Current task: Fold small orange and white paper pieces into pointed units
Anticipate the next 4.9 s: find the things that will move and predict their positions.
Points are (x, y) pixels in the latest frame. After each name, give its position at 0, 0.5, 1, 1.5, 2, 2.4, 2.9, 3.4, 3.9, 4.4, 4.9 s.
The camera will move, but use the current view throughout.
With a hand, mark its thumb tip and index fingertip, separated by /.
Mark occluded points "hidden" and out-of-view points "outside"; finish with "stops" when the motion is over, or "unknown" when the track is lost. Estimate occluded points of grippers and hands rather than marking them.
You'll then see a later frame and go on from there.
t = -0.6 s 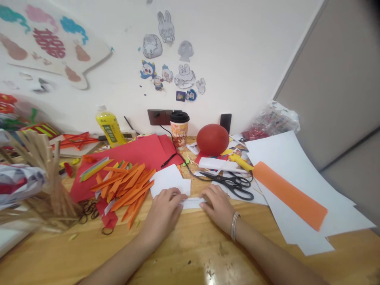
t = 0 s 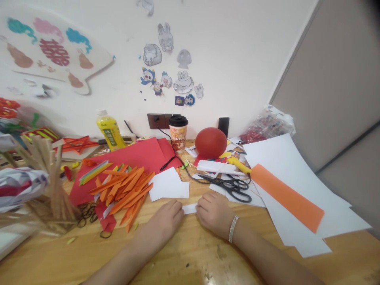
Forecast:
folded white paper strip: (189, 209) (188, 208) (189, 211) (190, 213) (190, 216) (189, 214) (189, 218) (191, 222) (189, 215) (147, 174) (134, 184)
left hand: (181, 212)/(181, 222) (178, 204)/(174, 211) (180, 208)/(177, 212) (181, 213)/(184, 219) (182, 218)/(188, 223) (183, 216)/(183, 224) (185, 218)/(178, 232) (183, 221)/(176, 235) (183, 218)/(179, 232) (138, 187)/(140, 190) (161, 200)/(170, 194)
right hand: (197, 208)/(201, 215) (199, 202)/(202, 203) (197, 206)/(200, 206) (196, 210)/(198, 213) (192, 213)/(195, 216) (191, 210)/(195, 216) (189, 216)/(191, 222) (196, 218)/(198, 219) (196, 210)/(199, 224) (205, 197)/(198, 203) (199, 206)/(194, 211)

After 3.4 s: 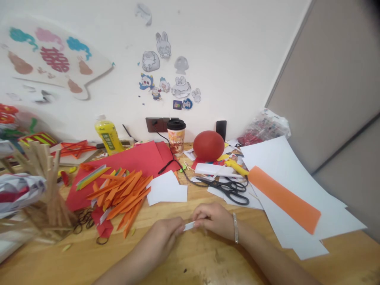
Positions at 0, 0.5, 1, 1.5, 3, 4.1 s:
folded white paper strip: (189, 226) (187, 218) (145, 178) (132, 188) stops
small white paper piece: (167, 189) (167, 189) (167, 189) (167, 191) (183, 220) (188, 220)
left hand: (181, 224)/(174, 240) (181, 222)/(177, 236) (136, 191)/(138, 194) (159, 204)/(168, 198) (193, 249)/(193, 232) (176, 255)/(187, 238)
right hand: (194, 221)/(196, 222) (194, 213)/(197, 227) (203, 200)/(196, 206) (197, 209)/(192, 214) (194, 214)/(192, 216) (200, 218)/(198, 208)

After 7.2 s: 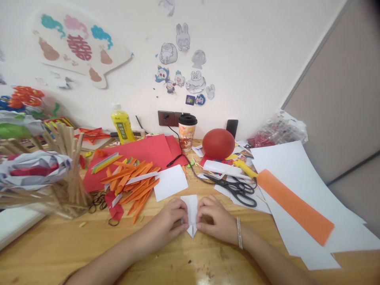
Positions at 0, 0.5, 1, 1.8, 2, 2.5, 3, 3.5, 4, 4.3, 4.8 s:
left hand: (187, 224)/(188, 230) (188, 222)/(185, 226) (188, 221)/(185, 226) (187, 222)/(184, 225) (185, 217)/(179, 215) (178, 223)/(191, 221) (184, 232)/(193, 221) (185, 232)/(189, 229) (185, 229)/(191, 233) (190, 228)/(191, 236) (189, 219)/(188, 226)
right hand: (197, 227)/(199, 226) (195, 224)/(198, 223) (193, 233)/(197, 220) (194, 229)/(195, 216) (192, 234)/(194, 216) (208, 220)/(203, 204) (208, 212)/(203, 205) (199, 219)/(200, 224) (195, 227)/(197, 228) (196, 227)/(198, 226) (197, 221)/(199, 222)

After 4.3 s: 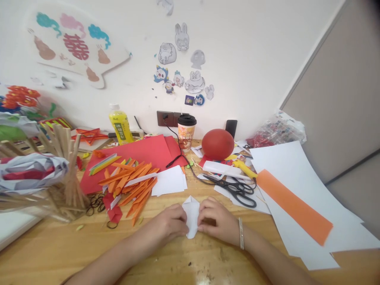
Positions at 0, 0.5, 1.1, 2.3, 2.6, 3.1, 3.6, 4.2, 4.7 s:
small white paper piece: (191, 217) (191, 213) (191, 211) (192, 213) (193, 210) (192, 207) (191, 206) (193, 205) (189, 206)
left hand: (189, 229)/(191, 237) (188, 221)/(188, 227) (189, 219)/(186, 223) (180, 205)/(184, 201) (183, 214)/(182, 215) (184, 213)/(180, 221) (183, 208)/(180, 216) (182, 215)/(189, 211) (174, 215)/(177, 215)
right hand: (196, 229)/(198, 228) (197, 222)/(199, 224) (193, 224)/(198, 221) (198, 230)/(197, 213) (206, 215)/(203, 211) (197, 216)/(201, 215) (200, 208)/(204, 211) (200, 207)/(205, 206) (201, 215)/(197, 213)

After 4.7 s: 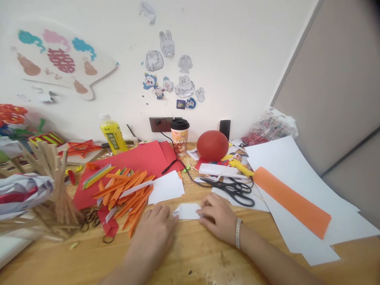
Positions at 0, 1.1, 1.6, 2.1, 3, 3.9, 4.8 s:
left hand: (172, 222)/(175, 222) (177, 224)/(186, 219) (179, 215)/(181, 223) (180, 212)/(180, 220) (179, 210)/(177, 219) (181, 212)/(181, 222) (182, 246)/(187, 224)
right hand: (199, 220)/(196, 218) (198, 217)/(198, 216) (196, 217)/(199, 216) (199, 213)/(200, 214) (202, 210)/(201, 208) (199, 210)/(200, 213) (199, 208)/(204, 207)

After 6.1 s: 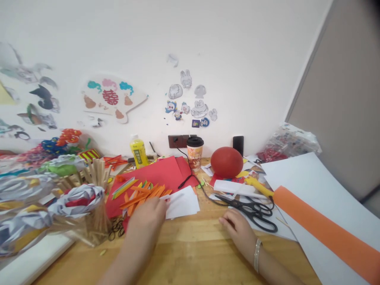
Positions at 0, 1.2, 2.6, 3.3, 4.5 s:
small white paper piece: (166, 198) (152, 197) stops
small white paper piece: (182, 203) (193, 222) (208, 245) (202, 236) (204, 239)
left hand: (164, 211)/(165, 218) (189, 231)/(189, 225) (200, 245)/(205, 238) (205, 263)/(215, 257) outside/(215, 251)
right hand: (219, 219)/(224, 230) (214, 232)/(215, 234) (214, 237)/(213, 240) (214, 239)/(215, 247) (216, 237)/(211, 237)

